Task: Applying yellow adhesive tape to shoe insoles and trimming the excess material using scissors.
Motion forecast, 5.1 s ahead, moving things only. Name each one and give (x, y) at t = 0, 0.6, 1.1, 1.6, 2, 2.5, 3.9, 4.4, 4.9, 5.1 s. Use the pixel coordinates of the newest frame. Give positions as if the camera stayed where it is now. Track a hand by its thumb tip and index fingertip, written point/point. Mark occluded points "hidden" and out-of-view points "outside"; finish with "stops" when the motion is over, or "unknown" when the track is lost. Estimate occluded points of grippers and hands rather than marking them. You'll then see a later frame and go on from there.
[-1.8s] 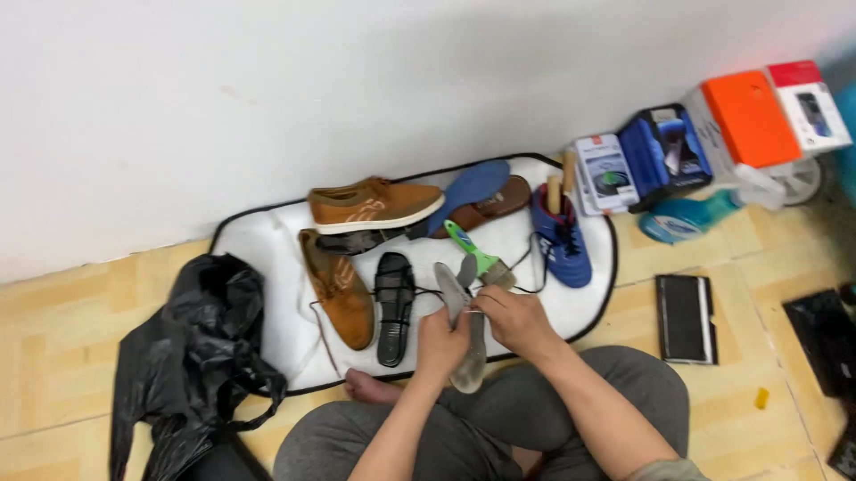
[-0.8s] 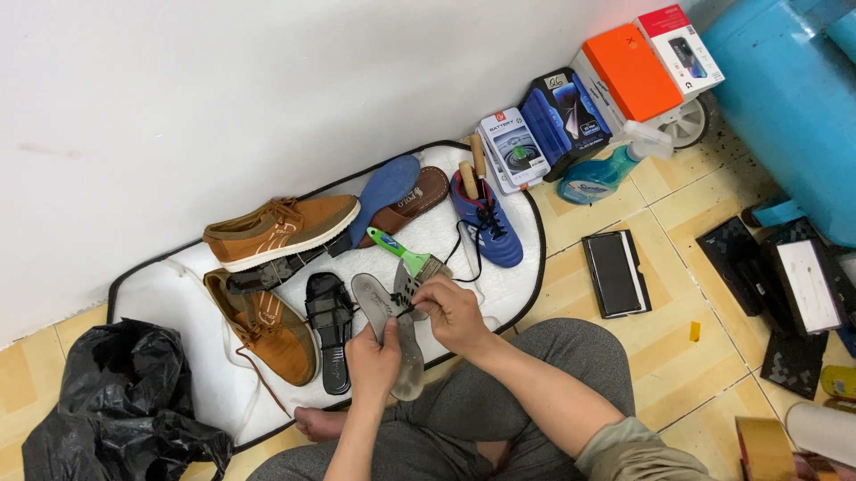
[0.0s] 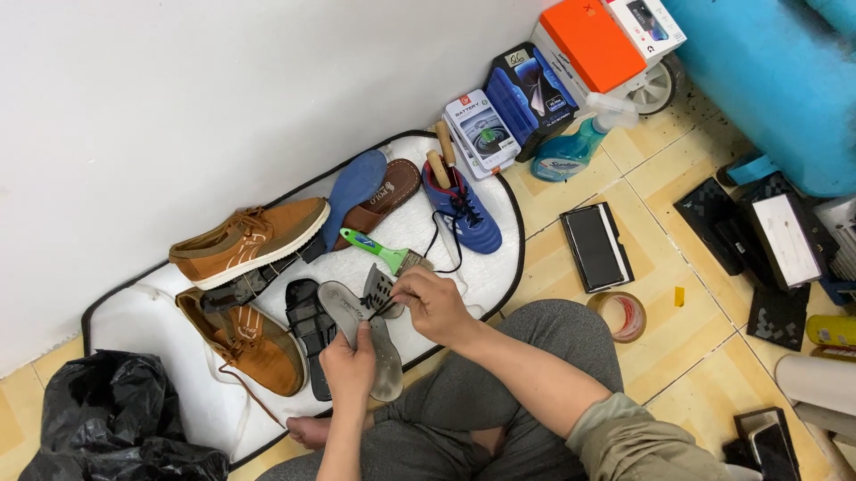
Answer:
grey perforated insole: (364, 339) (358, 327) (338, 328) (356, 331) (356, 320) (361, 331) (388, 356) (388, 350) (351, 318) (357, 318)
grey insole with black stitching: (380, 290) (376, 279) (362, 305) (361, 278) (377, 278) (354, 277) (386, 289) (385, 288) (361, 303) (373, 305)
black shoelace: (387, 303) (396, 278) (372, 295) (356, 304) (377, 305) (396, 298) (394, 307) (390, 310) (330, 324) (345, 325)
small metal tweezers: (374, 324) (375, 319) (373, 323) (371, 327) (398, 297) (433, 260) hidden hidden (383, 329) (389, 337)
left hand: (362, 327)/(361, 337) (364, 329)/(364, 332) (342, 328)/(343, 330) (355, 319)/(367, 341) (356, 316)/(366, 334) (362, 321)/(361, 318) (372, 331)/(375, 326) (368, 336)/(369, 335) (349, 336)/(354, 337) (354, 339)/(355, 341)
right hand: (405, 295)/(396, 295) (387, 312)/(377, 312) (399, 275)/(395, 275) (373, 307)/(357, 316) (402, 282)/(395, 294) (426, 258)/(414, 246) (383, 326)/(387, 325) (382, 319)/(385, 325) (361, 340)/(357, 335) (370, 336)/(387, 347)

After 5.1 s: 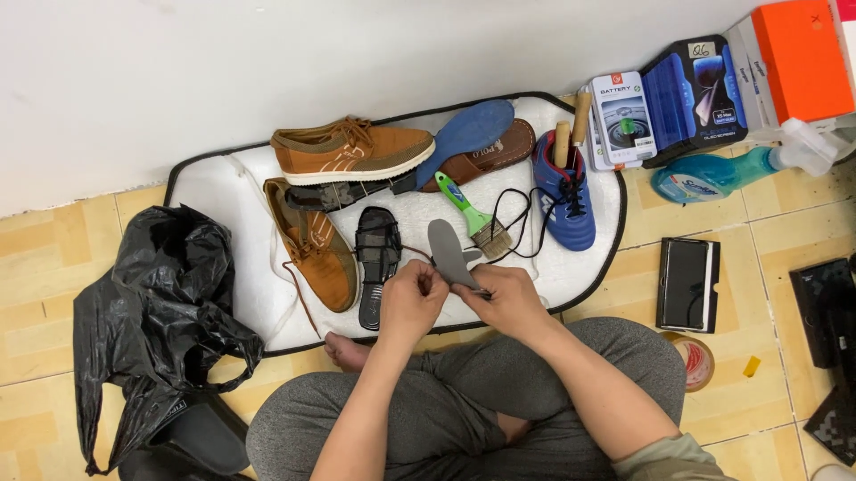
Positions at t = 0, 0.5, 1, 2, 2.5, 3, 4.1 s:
grey perforated insole: (452, 262) (460, 256) (450, 255) (454, 244) (454, 248) (466, 233) (478, 223)
grey insole with black stitching: (472, 255) (473, 235) (443, 299) (454, 279) (429, 282) (445, 269) (462, 263)
black shoelace: (431, 265) (441, 268) (428, 279) (433, 268) (424, 265) (430, 272) (423, 304)
small metal tweezers: (479, 291) (478, 292) (472, 282) (474, 271) hidden hidden hidden
left hand: (436, 280)/(435, 283) (442, 276)/(444, 280) (415, 283)/(417, 289) (411, 268)/(416, 267) (411, 267)/(419, 269) (399, 272)/(415, 275) (363, 373)/(406, 335)
right hand: (460, 284)/(473, 300) (462, 286)/(478, 298) (465, 278)/(479, 287) (472, 273)/(474, 270) (465, 269)/(475, 277) (479, 256)/(480, 253) (489, 240)/(487, 239)

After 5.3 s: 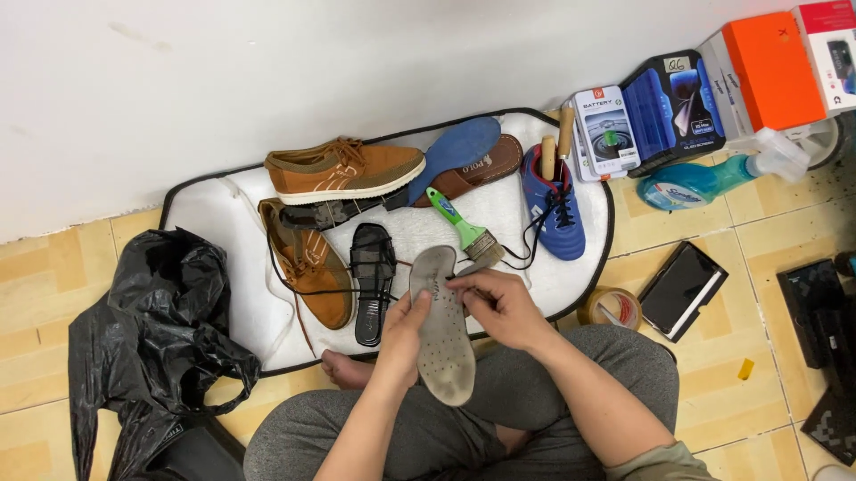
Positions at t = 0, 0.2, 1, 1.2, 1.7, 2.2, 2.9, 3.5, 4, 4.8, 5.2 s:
grey perforated insole: (441, 326) (443, 323) (434, 326) (430, 327) (433, 327) (433, 329) (434, 332) (425, 324) (427, 324) (412, 308) (427, 316)
grey insole with black stitching: (461, 256) (462, 253) (458, 283) hidden hidden hidden hidden (450, 288) (470, 301) (423, 271) (432, 263)
black shoelace: (448, 279) (452, 278) (453, 296) (449, 292) (449, 293) (457, 284) (454, 271) (464, 265) (463, 281) (453, 250) (455, 261)
left hand: (424, 290)/(430, 284) (430, 295)/(438, 290) (445, 295)/(444, 300) (433, 294)/(438, 298) (437, 301)/(438, 305) (440, 303)/(441, 309) (433, 304)/(434, 312) (420, 298)/(420, 304) (422, 301)/(422, 305) (409, 293)/(405, 282) (428, 295)/(427, 292)
right hand: (470, 297)/(452, 289) (467, 284)/(458, 278) (458, 293)/(460, 291) (461, 286)/(454, 282) (460, 285)/(453, 290) (468, 291)/(448, 298) (469, 292)/(443, 295) (515, 243)/(511, 233) (507, 263)/(500, 271) (490, 262)/(487, 245) (451, 294)/(441, 288)

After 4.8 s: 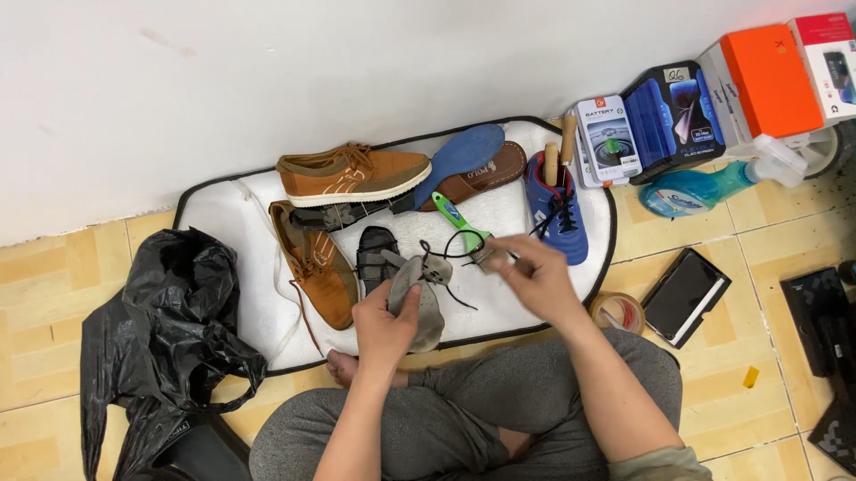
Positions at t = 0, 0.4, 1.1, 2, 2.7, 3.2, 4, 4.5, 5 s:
grey perforated insole: (417, 305) (432, 313) (426, 308) (252, 315) (378, 288) (434, 268) (460, 300) (454, 292) (453, 293)
grey insole with black stitching: (428, 269) (437, 261) (465, 317) (544, 251) (466, 280) (435, 249) stops
black shoelace: (457, 249) (460, 259) (454, 285) (421, 247) (465, 274) (527, 301) (490, 231) stops
small metal tweezers: hidden hidden hidden hidden hidden hidden (530, 221) (496, 244) (495, 243)
left hand: (414, 290)/(410, 279) (432, 292)/(432, 290) (422, 287)/(422, 285) (220, 295)/(197, 302) (365, 272)/(348, 259) (388, 274)/(376, 268) (450, 293)/(437, 274) (442, 286)/(434, 271) (442, 288)/(435, 272)
right hand: (494, 261)/(491, 244) (455, 291)/(446, 284) (465, 295)/(463, 297) (607, 214)/(605, 209) (483, 253)/(482, 244) (488, 247)/(494, 241) (530, 226)/(523, 213) (504, 252)/(490, 240) (502, 251)/(491, 240)

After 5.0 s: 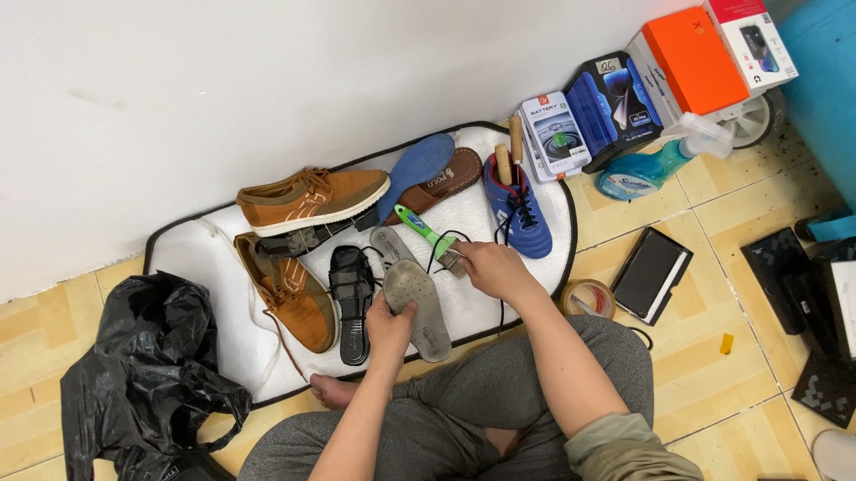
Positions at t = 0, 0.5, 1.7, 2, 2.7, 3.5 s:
grey perforated insole: (417, 307) (411, 306) (429, 296) (445, 275) (452, 275) (445, 276)
tan lace-up shoe: (288, 293) (288, 293) (288, 293) (291, 293) (294, 297) (314, 348)
left hand: (411, 303)/(403, 288) (405, 301)/(387, 282) (395, 296)/(393, 290) (291, 291)/(258, 291) (303, 299)/(274, 298) (306, 349)/(281, 400)
right hand: (463, 260)/(453, 250) (473, 266)/(454, 253) (435, 268)/(439, 275) (454, 259)/(455, 242) (457, 268)/(451, 257) (373, 371)/(359, 350)

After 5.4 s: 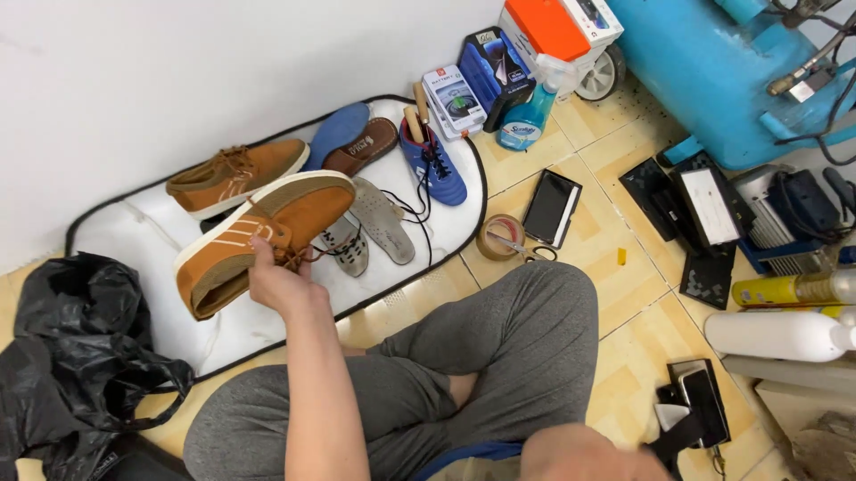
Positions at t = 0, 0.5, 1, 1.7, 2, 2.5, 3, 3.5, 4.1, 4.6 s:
tan lace-up shoe: (263, 238) (245, 280) (227, 263) (241, 258) stops
roll of yellow tape: (502, 237) (486, 239) (488, 228) (359, 239) (347, 213) (373, 221) (362, 218) (361, 245) (378, 225) (369, 228)
scissors: (524, 249) (535, 253) (501, 225) (407, 238) (405, 213) (414, 194) (383, 176) stops
left hand: (252, 237)/(264, 249) (228, 268)/(245, 284) (250, 268)/(211, 285) (368, 269)/(356, 269) (354, 243)/(349, 248) (351, 238)/(365, 242) (370, 234)/(353, 202) (320, 238)/(347, 230) (353, 253)/(347, 233) (385, 252)/(354, 218)

